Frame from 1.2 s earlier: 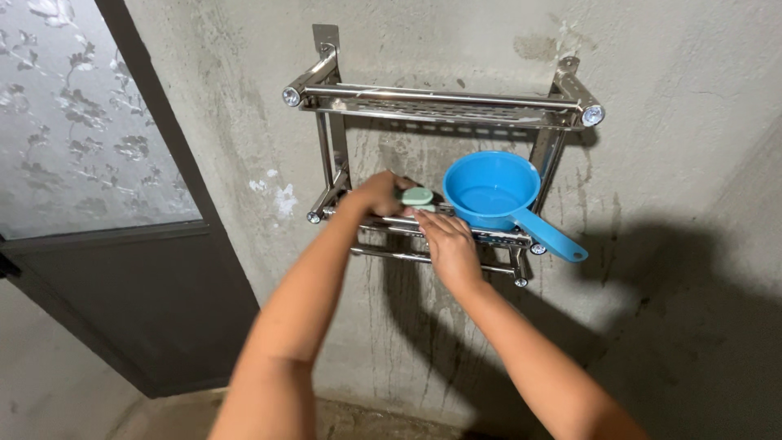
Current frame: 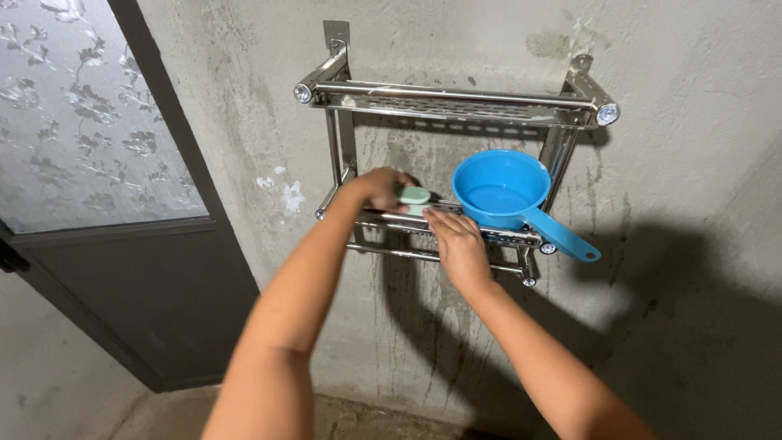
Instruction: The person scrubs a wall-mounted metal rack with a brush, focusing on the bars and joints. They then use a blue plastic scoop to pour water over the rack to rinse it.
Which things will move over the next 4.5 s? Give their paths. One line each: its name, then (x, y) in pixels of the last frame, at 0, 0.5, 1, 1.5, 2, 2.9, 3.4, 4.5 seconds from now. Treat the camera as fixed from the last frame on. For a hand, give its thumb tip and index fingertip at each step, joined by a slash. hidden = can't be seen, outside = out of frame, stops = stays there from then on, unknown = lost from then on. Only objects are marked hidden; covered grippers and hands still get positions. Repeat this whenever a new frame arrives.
light green scrub brush: (413, 199) (396, 197) (412, 189) (424, 196) (415, 199) (398, 194) (417, 191) (352, 231)
left hand: (396, 213)/(406, 186) (396, 211)/(411, 188) (408, 202)/(419, 178) (405, 209)/(413, 178) (401, 214)/(416, 189) (402, 213)/(407, 187) (417, 209)/(419, 181) (346, 236)/(327, 234)
right hand: (436, 228)/(426, 211) (439, 229)/(426, 210) (444, 233)/(426, 207) (440, 230)/(426, 211) (440, 228)/(427, 214) (441, 228)/(428, 214) (442, 228)/(428, 213) (425, 262)/(414, 230)

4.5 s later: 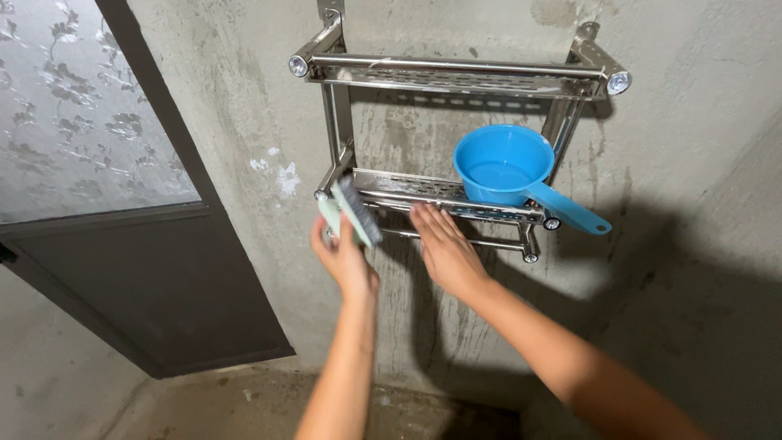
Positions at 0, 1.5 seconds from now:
light green scrub brush: (349, 214) (421, 224)
left hand: (344, 220)/(324, 217) (401, 217)/(407, 218)
right hand: (426, 244)/(414, 211) (463, 248)/(460, 213)

